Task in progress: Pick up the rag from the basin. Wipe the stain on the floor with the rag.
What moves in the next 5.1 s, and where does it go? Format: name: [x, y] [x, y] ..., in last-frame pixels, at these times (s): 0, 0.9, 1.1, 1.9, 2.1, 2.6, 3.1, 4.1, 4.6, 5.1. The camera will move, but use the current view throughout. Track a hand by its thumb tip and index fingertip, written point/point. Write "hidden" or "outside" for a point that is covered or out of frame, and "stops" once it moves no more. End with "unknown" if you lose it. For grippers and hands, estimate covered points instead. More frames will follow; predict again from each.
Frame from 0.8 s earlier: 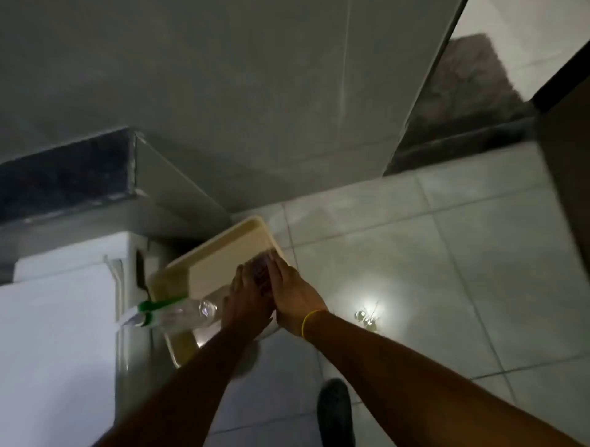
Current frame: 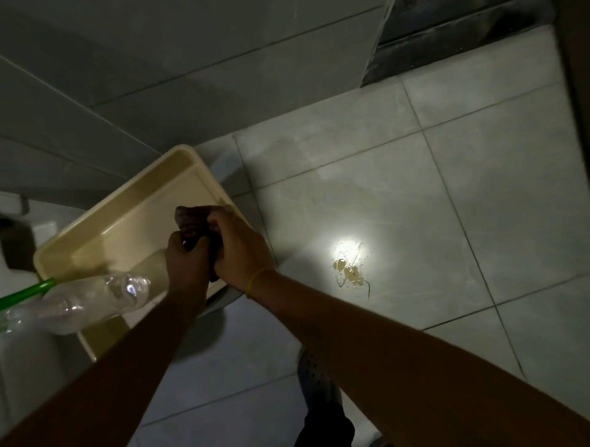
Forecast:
red plaid rag: [198, 232] [370, 298] [366, 268] [338, 273] [358, 308] [356, 239] [376, 312] [371, 241] [383, 315] [340, 280]
left hand: [208, 239]/[205, 233] [341, 306]/[322, 288] [343, 308]/[321, 287] stops
right hand: [211, 254]/[209, 220] [355, 312]/[366, 288] [346, 274]/[358, 251] [329, 292]/[332, 268] [352, 332]/[353, 307] [340, 250]/[351, 227] [366, 324]/[366, 297] [352, 259]/[360, 234] [373, 335]/[374, 307] [333, 305]/[334, 279]

